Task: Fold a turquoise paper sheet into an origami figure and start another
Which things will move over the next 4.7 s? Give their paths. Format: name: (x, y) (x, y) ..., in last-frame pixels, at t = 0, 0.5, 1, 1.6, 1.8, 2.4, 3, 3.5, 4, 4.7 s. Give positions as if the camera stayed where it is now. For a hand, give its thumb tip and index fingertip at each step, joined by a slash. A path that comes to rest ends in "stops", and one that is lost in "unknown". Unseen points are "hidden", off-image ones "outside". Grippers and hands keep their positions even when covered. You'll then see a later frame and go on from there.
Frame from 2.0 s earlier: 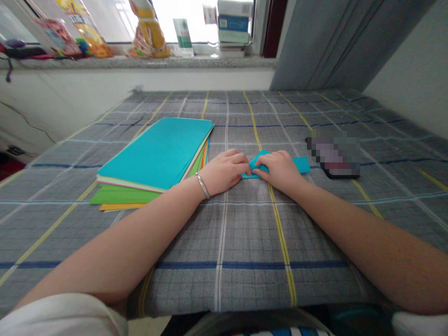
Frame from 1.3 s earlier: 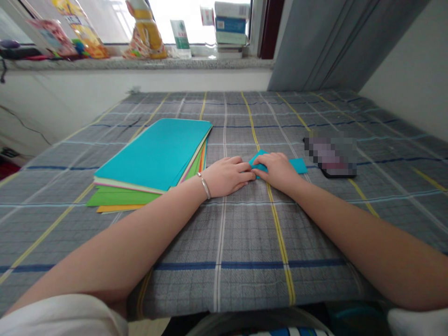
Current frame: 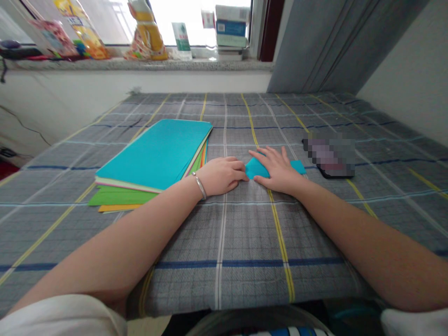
left hand: (239, 181)/(248, 182) (252, 185)/(261, 180) (246, 182)/(253, 183) (232, 179)/(238, 186) (229, 179)/(233, 187) (241, 173)/(238, 161) (241, 175)/(237, 167) (248, 181)/(247, 168) (243, 171)/(244, 166) (242, 179)/(249, 167)
right hand: (255, 178)/(250, 153) (276, 175)/(272, 149) (297, 173)/(284, 148) (302, 173)/(286, 149) (306, 171)/(288, 148) (282, 162)/(283, 150) (282, 164)/(279, 157) (291, 164)/(280, 165) (279, 172)/(271, 167) (261, 190)/(256, 190)

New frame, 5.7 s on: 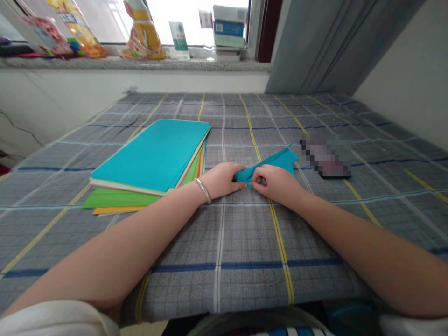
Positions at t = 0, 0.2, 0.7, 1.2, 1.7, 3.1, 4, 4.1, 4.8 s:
folded turquoise origami paper: (266, 167) (267, 166) (267, 166) (269, 168) (270, 168) (271, 170) (273, 169) (273, 169) (254, 156)
left hand: (245, 185)/(247, 176) (246, 185)/(248, 172) (243, 184)/(251, 171) (244, 188)/(249, 187) (242, 192)/(246, 190) (251, 194)/(260, 179) (251, 182)/(257, 175) (250, 182)/(255, 177) (242, 175)/(249, 159)
right hand: (253, 182)/(256, 184) (254, 181)/(258, 185) (257, 181)/(253, 188) (259, 188)/(256, 191) (263, 188)/(256, 192) (272, 192)/(275, 193) (282, 183)/(271, 162) (283, 181)/(273, 156) (274, 169)/(272, 149)

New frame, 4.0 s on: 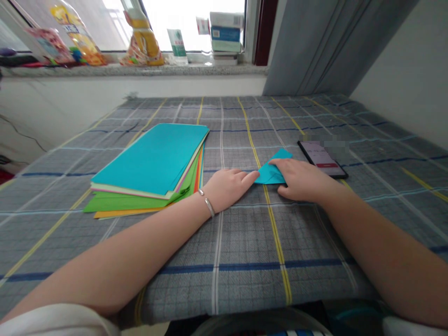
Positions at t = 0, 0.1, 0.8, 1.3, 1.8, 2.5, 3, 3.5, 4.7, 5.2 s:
folded turquoise origami paper: (271, 171) (271, 171) (252, 158) (249, 159) (247, 165) (249, 172) (248, 165) (247, 168) (250, 169) (254, 175)
left hand: (248, 184)/(254, 177) (248, 184)/(253, 179) (240, 177)/(246, 161) (251, 185)/(258, 182) (262, 198)/(274, 191) (250, 184)/(252, 167) (248, 188)/(256, 170) (254, 193)/(260, 185) (257, 173)/(255, 161) (248, 172)/(247, 163)
right hand: (280, 184)/(269, 163) (281, 182)/(271, 158) (271, 170)/(269, 151) (258, 180)/(253, 167) (258, 177)/(248, 167) (260, 201)/(249, 176) (272, 184)/(268, 188) (278, 185)/(274, 189) (273, 183)/(263, 182) (268, 177)/(268, 164)

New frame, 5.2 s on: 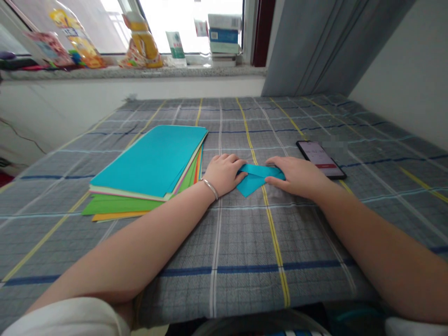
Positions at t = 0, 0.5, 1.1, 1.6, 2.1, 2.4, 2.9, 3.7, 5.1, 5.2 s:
folded turquoise origami paper: (252, 176) (252, 179) (255, 180) (254, 180) (253, 180) (253, 180) (252, 180) (249, 180) (239, 171) (240, 172)
left hand: (246, 174)/(245, 164) (244, 172)/(242, 167) (252, 180)/(254, 166) (254, 184)/(256, 167) (254, 184)/(253, 173) (255, 184)/(252, 178) (258, 191)/(255, 172) (248, 188)/(232, 170) (248, 188)/(258, 174) (248, 188)/(259, 174)
right hand: (266, 178)/(266, 165) (266, 176)/(257, 167) (272, 182)/(259, 169) (262, 181)/(256, 169) (262, 179)/(252, 171) (260, 179)/(251, 174) (259, 178)/(261, 182) (262, 178)/(262, 180) (265, 179)/(265, 180) (265, 176)/(265, 178)

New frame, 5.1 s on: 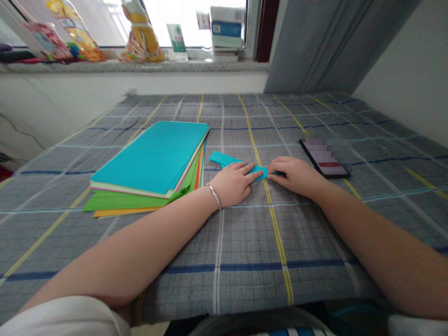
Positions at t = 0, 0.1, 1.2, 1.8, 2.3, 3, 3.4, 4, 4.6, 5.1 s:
left hand: (251, 185)/(261, 172) (251, 185)/(262, 172) (255, 193)/(267, 174) (258, 192)/(268, 176) (258, 192)/(267, 178) (264, 191)/(271, 178) (264, 190)/(270, 179) (264, 187)/(270, 178) (256, 185)/(262, 185) (251, 170)/(251, 161)
right hand: (269, 177)/(268, 178) (268, 174)/(268, 176) (266, 172)/(269, 172) (268, 170)/(273, 171) (268, 174)/(266, 164) (273, 169)/(265, 159) (271, 173)/(267, 154) (277, 172)/(266, 152) (281, 169)/(266, 162) (265, 177)/(267, 170)

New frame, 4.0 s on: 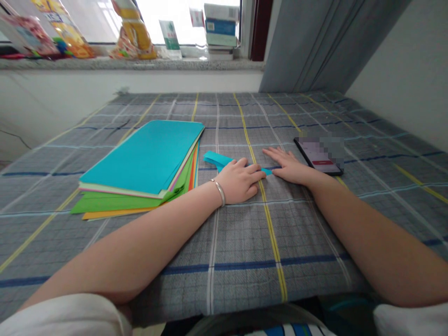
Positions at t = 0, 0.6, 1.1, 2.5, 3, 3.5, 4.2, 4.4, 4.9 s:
folded turquoise origami paper: (237, 167) (238, 167) (242, 170) (255, 156) (257, 175) (255, 176) (252, 176) (242, 170) (241, 170)
left hand: (258, 186)/(264, 177) (251, 184)/(256, 184) (246, 169)/(245, 160) (247, 167)/(244, 166) (250, 205)/(263, 177) (252, 191)/(259, 172) (253, 191)/(264, 173) (250, 180)/(251, 161) (249, 175)/(248, 163)
right hand: (272, 171)/(261, 151) (275, 168)/(261, 161) (260, 176)/(262, 169) (286, 148)/(286, 148) (272, 162)/(265, 154) (261, 168)/(251, 157) (259, 165)/(247, 149) (262, 164)/(252, 150) (262, 171)/(252, 162)

